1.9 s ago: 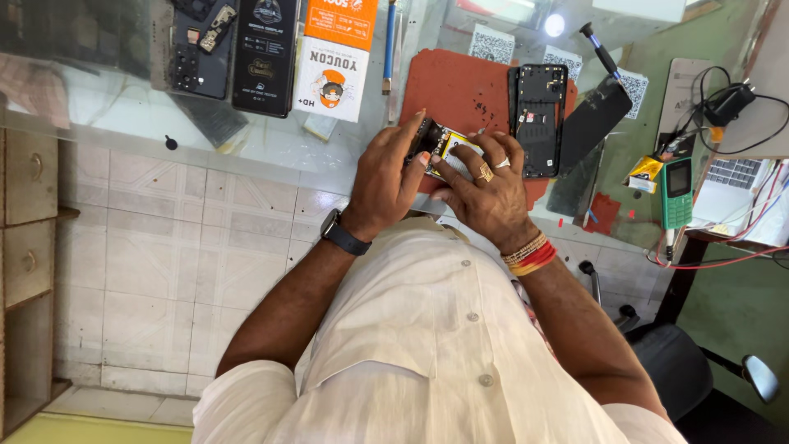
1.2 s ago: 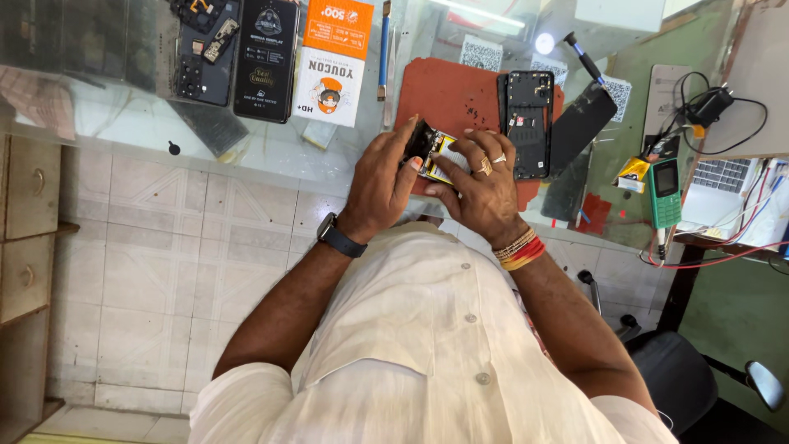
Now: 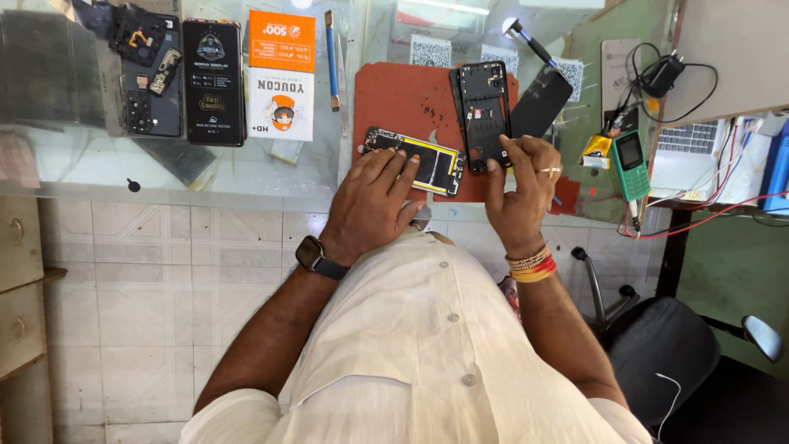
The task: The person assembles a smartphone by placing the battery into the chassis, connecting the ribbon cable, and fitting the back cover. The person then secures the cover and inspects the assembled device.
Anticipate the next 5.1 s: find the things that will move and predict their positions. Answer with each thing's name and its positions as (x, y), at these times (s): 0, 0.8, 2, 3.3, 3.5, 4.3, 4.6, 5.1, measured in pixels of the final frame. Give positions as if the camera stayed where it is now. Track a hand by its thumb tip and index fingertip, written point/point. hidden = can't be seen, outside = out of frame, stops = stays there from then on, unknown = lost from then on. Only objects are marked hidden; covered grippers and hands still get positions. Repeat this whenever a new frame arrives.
phone chassis with yellow-edged battery: (414, 162) (413, 160) (414, 159) (392, 157) (390, 156) (418, 161) stops
black phone mid-frame with blue rim: (486, 115) (486, 112) (492, 109) (543, 119) (534, 119) (503, 121) (453, 128) (435, 191)
left hand: (424, 206)/(416, 159) (440, 227)/(421, 168) (446, 208)/(440, 160) (460, 190)/(467, 156) (459, 193)/(464, 158) (448, 158)/(445, 126) (397, 117)/(399, 79) (402, 184)/(387, 132)
right hand: (492, 160)/(503, 139) (483, 140)/(487, 139) (517, 119)/(524, 125) (558, 138)/(557, 148) (552, 139)/(552, 147) (533, 135)/(531, 142) (485, 126)/(485, 133) (449, 182)/(450, 187)

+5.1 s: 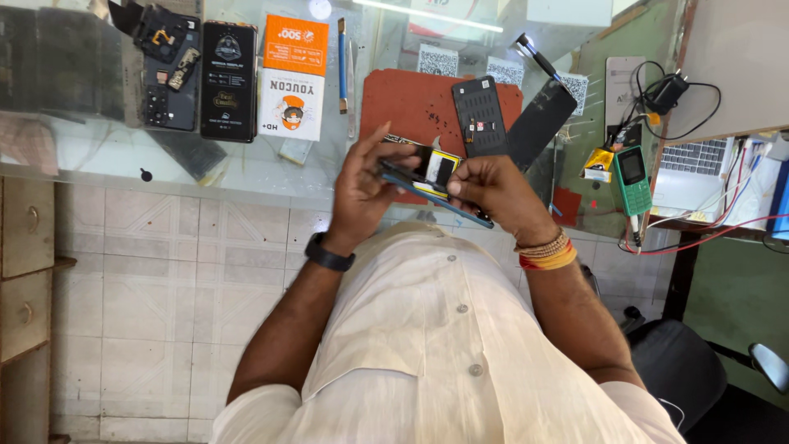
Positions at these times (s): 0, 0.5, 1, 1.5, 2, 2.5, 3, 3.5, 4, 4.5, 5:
phone chassis with yellow-edged battery: (424, 162) (424, 162) (424, 162) (424, 162) (413, 159) (407, 157) stops
black phone mid-frame with blue rim: (434, 194) (415, 215) (390, 220) (378, 225) (376, 226) (376, 224) (365, 229) (373, 220) (396, 230) stops
tiny side button with ribbon cable: hidden hidden hidden hidden hidden hidden (400, 198) (396, 201) (392, 204) (384, 207) (386, 210)
left hand: (403, 187)/(390, 136) (365, 204)/(382, 194) (344, 212)/(350, 207) (343, 216)/(338, 212) (344, 219)/(337, 215) (340, 217)/(338, 214) (337, 219)/(330, 217) (339, 207)/(337, 205) (365, 209)/(367, 203) stops
right hand: (448, 186)/(450, 191) (482, 134)/(490, 132) (469, 137)/(478, 137) (438, 172)/(440, 173) (414, 189)/(418, 184) (409, 186)/(408, 180) (410, 211)/(411, 199) (415, 192)/(419, 191) (405, 206)/(407, 202) (397, 212)/(400, 207) (398, 221)/(394, 215)

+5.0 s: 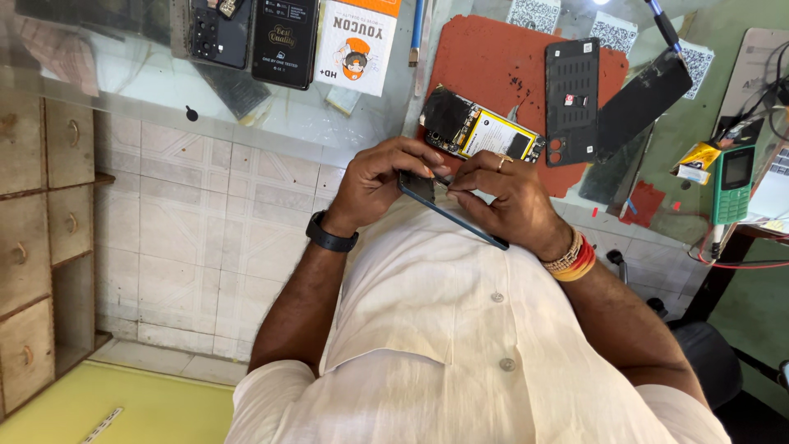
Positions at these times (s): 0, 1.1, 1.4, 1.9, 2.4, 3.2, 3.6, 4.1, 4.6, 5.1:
black phone mid-frame with blue rim: (451, 207) (452, 208) (453, 209) (453, 209) (456, 207) (460, 202) (458, 197) (461, 202) (466, 204) (467, 189)
left hand: (419, 179)/(427, 175) (419, 179)/(428, 182) (413, 185)/(427, 190) (419, 180)/(426, 188) (422, 179)/(430, 187) (424, 170)/(435, 180) (424, 167)/(428, 177) (423, 168)/(433, 177) (419, 174)/(440, 180) (422, 160)/(433, 156)
right hand: (456, 197)/(453, 189) (452, 189)/(458, 186) (452, 185)/(461, 184) (454, 182)/(457, 177) (461, 181)/(460, 173) (458, 170)/(459, 170) (467, 168)/(461, 172) (457, 172)/(460, 172) (461, 169)/(468, 174) (470, 171)/(460, 168)

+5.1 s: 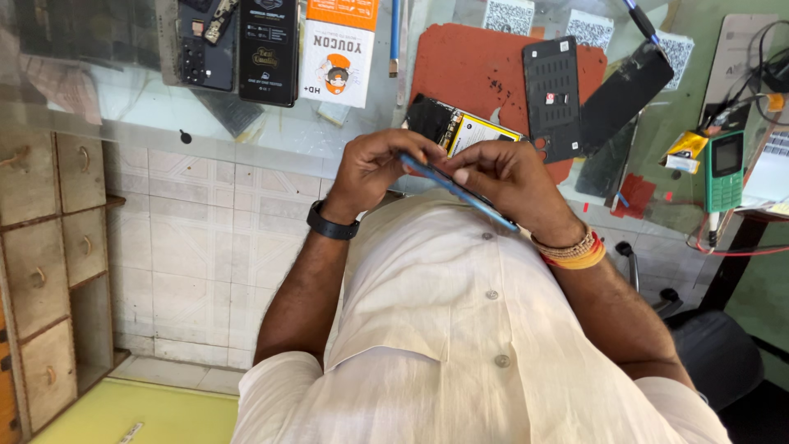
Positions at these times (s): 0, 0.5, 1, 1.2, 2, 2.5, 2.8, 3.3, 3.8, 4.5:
black phone mid-frame with blue rim: (457, 191) (495, 118) (484, 104) (484, 114) (484, 113) (482, 108) (479, 115) (475, 125) (478, 136) (464, 143)
tiny side button with ribbon cable: hidden hidden hidden hidden (482, 104) (479, 106) (469, 124) (459, 144) (457, 152) (445, 158)
left hand: (412, 165)/(422, 161) (429, 107)/(438, 100) (447, 86)/(451, 90) (453, 88)/(455, 93) (477, 108)/(477, 109) (473, 107)/(470, 110) (464, 122)/(462, 121) (449, 139)/(449, 136) (450, 151)/(446, 147) (439, 158)/(437, 144)
right hand: (459, 173)/(450, 171) (481, 157)/(473, 137) (496, 136)/(506, 101) (480, 130)/(477, 93) (496, 109)/(503, 74) (491, 112)/(509, 74) (483, 126)/(496, 89) (471, 145)/(477, 108) (460, 164)/(470, 115) (448, 168)/(464, 118)

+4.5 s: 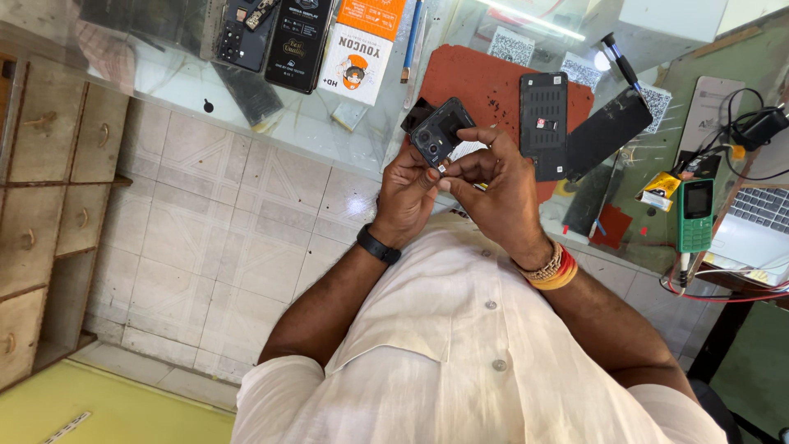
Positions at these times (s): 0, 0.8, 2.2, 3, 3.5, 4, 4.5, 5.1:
black phone mid-frame with blue rim: (461, 158) (471, 180) (465, 162) (460, 145) (463, 144) (465, 144) (468, 149) (469, 156)
tiny side button with ribbon cable: (441, 169) (447, 179) (439, 164) (434, 155) hidden hidden hidden hidden
left hand: (436, 169)/(436, 156) (438, 177)/(444, 169) (433, 164)/(433, 158) (427, 154)/(426, 150) (432, 154)/(433, 152) (433, 152)/(426, 134) (432, 163)/(435, 145) (431, 159)/(438, 152)
right hand: (443, 178)/(464, 134) (464, 159)/(459, 125) (490, 157)/(510, 134) (448, 190)/(468, 161) (453, 184)/(468, 162) (457, 179)/(475, 161) (466, 183)/(464, 177) (469, 190)/(464, 184)

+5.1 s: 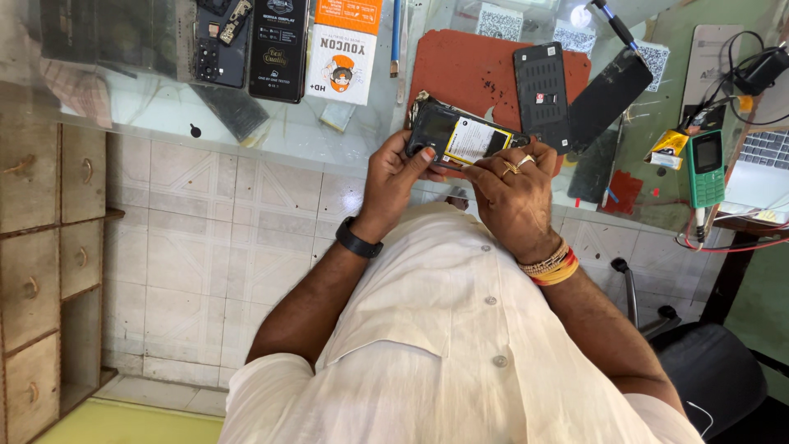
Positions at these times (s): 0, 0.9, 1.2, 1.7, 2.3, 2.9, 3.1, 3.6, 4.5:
left hand: (428, 149)/(434, 140) (414, 144)/(418, 84) (419, 154)/(416, 85) (384, 132)/(400, 74) (376, 121)/(419, 65) (385, 112)/(432, 66) (394, 106)/(440, 68) (405, 108)/(428, 63) (418, 161)/(440, 92)

